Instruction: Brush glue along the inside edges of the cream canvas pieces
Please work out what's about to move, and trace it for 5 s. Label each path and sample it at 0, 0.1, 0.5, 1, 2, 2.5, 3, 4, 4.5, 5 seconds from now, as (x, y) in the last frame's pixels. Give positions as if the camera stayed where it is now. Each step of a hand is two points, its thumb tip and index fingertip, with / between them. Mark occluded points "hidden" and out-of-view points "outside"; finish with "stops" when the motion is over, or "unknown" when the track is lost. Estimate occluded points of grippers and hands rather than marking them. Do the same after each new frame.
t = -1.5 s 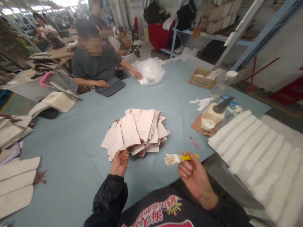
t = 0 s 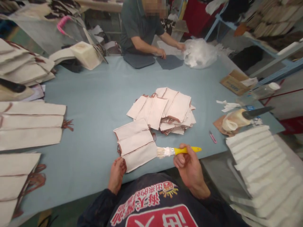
yellow-handled glue brush: (178, 151) (174, 151) (172, 151) (194, 133) (211, 135) hidden hidden (242, 161) (246, 162) (222, 145)
cream canvas piece with brown trim: (136, 144) (135, 145) (142, 149) (200, 155) (221, 169) (255, 177) (265, 174) (237, 149) (229, 143) (214, 141)
left hand: (124, 157)/(125, 159) (125, 159)/(125, 162) (135, 153)/(134, 152) (147, 133)/(155, 131) (171, 156)/(167, 152) (178, 152)/(175, 153) (185, 154)/(181, 145) (182, 157)/(188, 167) (179, 158)/(185, 169) (173, 155)/(177, 167)
right hand: (187, 145)/(181, 148) (182, 145)/(176, 148) (172, 155)/(164, 152) (189, 139)/(185, 131) (221, 137)/(206, 133) unknown

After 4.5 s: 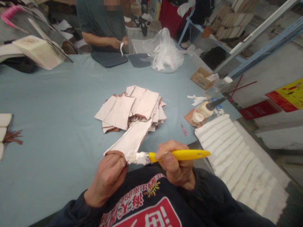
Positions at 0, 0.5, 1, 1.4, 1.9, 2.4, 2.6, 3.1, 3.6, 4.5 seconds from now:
yellow-handled glue brush: (163, 156) (154, 141) (132, 131) (128, 134) (132, 146) (131, 142) (131, 138) (131, 124) (136, 136) (149, 187)
cream canvas piece with brown trim: (129, 141) (123, 140) (112, 148) (111, 153) (116, 152) (119, 159) (120, 159) (123, 159) (123, 164) (115, 175)
left hand: (124, 160)/(128, 171) (118, 159)/(120, 170) (112, 160)/(112, 161) (110, 162)/(114, 152) (107, 167)/(114, 160) (104, 167)/(111, 161) (107, 166)/(113, 158) (107, 163)/(111, 152) (104, 167)/(109, 155) (104, 174)/(107, 156)
right hand: (161, 155)/(153, 162) (152, 134)/(148, 142) (130, 133)/(127, 130) (128, 134)/(124, 134) (131, 139)/(129, 148) (124, 138)/(126, 148) (124, 132)/(127, 143) (134, 114)/(130, 124) (138, 122)/(137, 134) (140, 200)/(130, 190)

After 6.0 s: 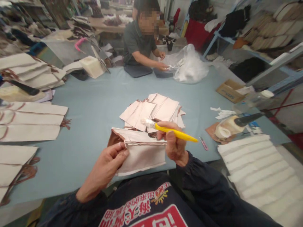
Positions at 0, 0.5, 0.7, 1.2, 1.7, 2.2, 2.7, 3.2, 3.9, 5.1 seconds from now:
yellow-handled glue brush: (166, 129) (171, 141) (186, 148) (171, 145) (190, 153) (181, 171) (176, 152) (167, 145) (149, 129) (164, 130)
cream canvas piece with brown trim: (140, 152) (153, 158) (154, 160) (152, 164) (142, 152) (152, 149) (146, 142) (142, 137) (139, 151) (150, 148)
left hand: (134, 151)/(135, 150) (146, 152)/(145, 151) (145, 152)/(143, 151) (145, 158)/(141, 158) (140, 164)/(139, 174) (146, 166)/(149, 175) (143, 160)/(143, 171) (137, 153)/(140, 160) (137, 150)/(140, 150) (144, 141)/(145, 149)
right hand: (167, 134)/(156, 128) (169, 143)/(161, 145) (182, 145)/(169, 146) (169, 146)/(160, 148) (195, 145)/(183, 151) (177, 169)/(171, 173) (174, 152)/(166, 157) (170, 138)/(162, 146) (147, 130)/(144, 127) (165, 131)/(158, 135)

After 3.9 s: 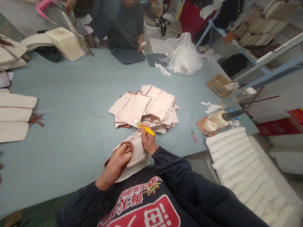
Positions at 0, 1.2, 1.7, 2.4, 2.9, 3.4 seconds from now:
yellow-handled glue brush: (144, 127) (174, 140) (168, 140) (159, 163) (138, 178) (121, 185)
cream canvas piece with brown trim: (134, 153) (151, 155) (148, 162) (123, 138) (121, 135) (117, 137)
left hand: (133, 153)/(135, 152) (143, 149)/(144, 156) (141, 154)/(142, 162) (123, 148)/(116, 162) (116, 150)/(110, 163) (109, 153)/(107, 165)
right hand: (142, 128)/(138, 125) (177, 143)/(165, 145) (166, 138)/(155, 138) (152, 169)/(146, 161) (120, 193)/(122, 177) (107, 197)/(110, 184)

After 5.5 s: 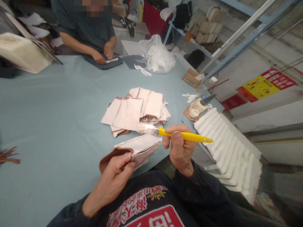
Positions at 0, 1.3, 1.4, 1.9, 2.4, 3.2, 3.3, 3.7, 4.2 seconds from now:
yellow-handled glue brush: (170, 134) (154, 134) (156, 133) (173, 124) (207, 130) (195, 138) (192, 141) (204, 129) hidden
cream canvas piece with brown trim: (134, 151) (140, 151) (141, 151) (158, 149) (182, 132) (162, 135) (161, 136) (164, 126) (166, 128)
left hand: (135, 159)/(132, 172) (130, 153)/(131, 155) (131, 154)/(133, 158) (152, 144)/(147, 153) (177, 129)/(168, 133) (160, 137)/(165, 143) (161, 138)/(166, 145) (159, 139)/(165, 146) (160, 142)/(167, 151)
right hand: (171, 131)/(164, 132) (152, 135)/(145, 131) (157, 134)/(148, 130) (184, 121)/(168, 122) (212, 139)/(201, 134) (198, 143)/(187, 140) (192, 148)/(182, 143) (206, 133)/(194, 131) unknown

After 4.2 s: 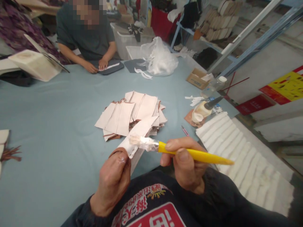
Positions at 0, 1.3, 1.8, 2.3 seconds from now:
yellow-handled glue brush: hidden (156, 169) (166, 133) (168, 131)
cream canvas piece with brown trim: (136, 140) (134, 144) (135, 146) (144, 156)
left hand: (126, 156)/(129, 169) (128, 161)/(134, 166) (131, 154)/(135, 156) (135, 149)/(133, 148)

